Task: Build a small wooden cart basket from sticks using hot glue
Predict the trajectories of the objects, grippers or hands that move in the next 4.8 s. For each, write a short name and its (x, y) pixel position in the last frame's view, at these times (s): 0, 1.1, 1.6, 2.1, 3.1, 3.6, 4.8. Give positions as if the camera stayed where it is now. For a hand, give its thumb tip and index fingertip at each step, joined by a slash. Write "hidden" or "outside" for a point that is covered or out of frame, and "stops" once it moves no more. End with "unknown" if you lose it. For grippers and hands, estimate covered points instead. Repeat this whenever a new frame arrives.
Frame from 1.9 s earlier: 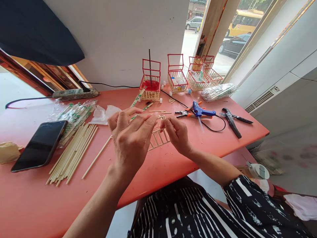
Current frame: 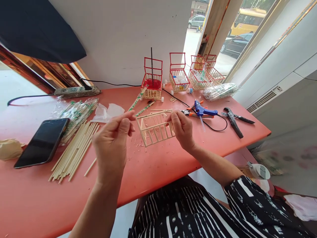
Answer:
thin wooden rail stick: (155, 126) (152, 119) (152, 119) (153, 120) (153, 120) (153, 121) (150, 119)
left hand: (132, 119)/(135, 116) (136, 125)/(138, 120) (136, 126)/(138, 121) (135, 125)/(137, 120) (136, 125)/(138, 121) (135, 125)/(138, 121) (134, 124)/(135, 120)
right hand: (172, 112)/(168, 124) (169, 117)/(164, 127) (170, 118)/(165, 128) (171, 118)/(165, 128) (171, 119)/(165, 128) (171, 119)/(165, 128) (167, 119)/(163, 128)

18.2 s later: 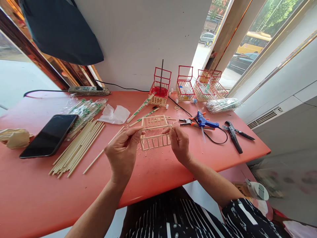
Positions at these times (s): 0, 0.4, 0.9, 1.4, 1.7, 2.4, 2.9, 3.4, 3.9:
thin wooden rail stick: (156, 128) (156, 126) (155, 126) (152, 127) (152, 134) (154, 142) stops
left hand: (140, 131)/(142, 126) (142, 131)/(141, 123) (142, 130)/(139, 124) (139, 131)/(136, 123) (138, 138)/(136, 131) (138, 147)/(137, 139) (135, 149)/(134, 137) (137, 150)/(143, 136) (114, 143)/(114, 133)
right hand: (170, 129)/(163, 135) (172, 127)/(164, 134) (171, 127)/(162, 133) (165, 129)/(162, 134) (164, 140)/(161, 140) (173, 129)/(163, 128) (172, 130)/(164, 130) (171, 133)/(163, 134) (173, 127)/(169, 130)

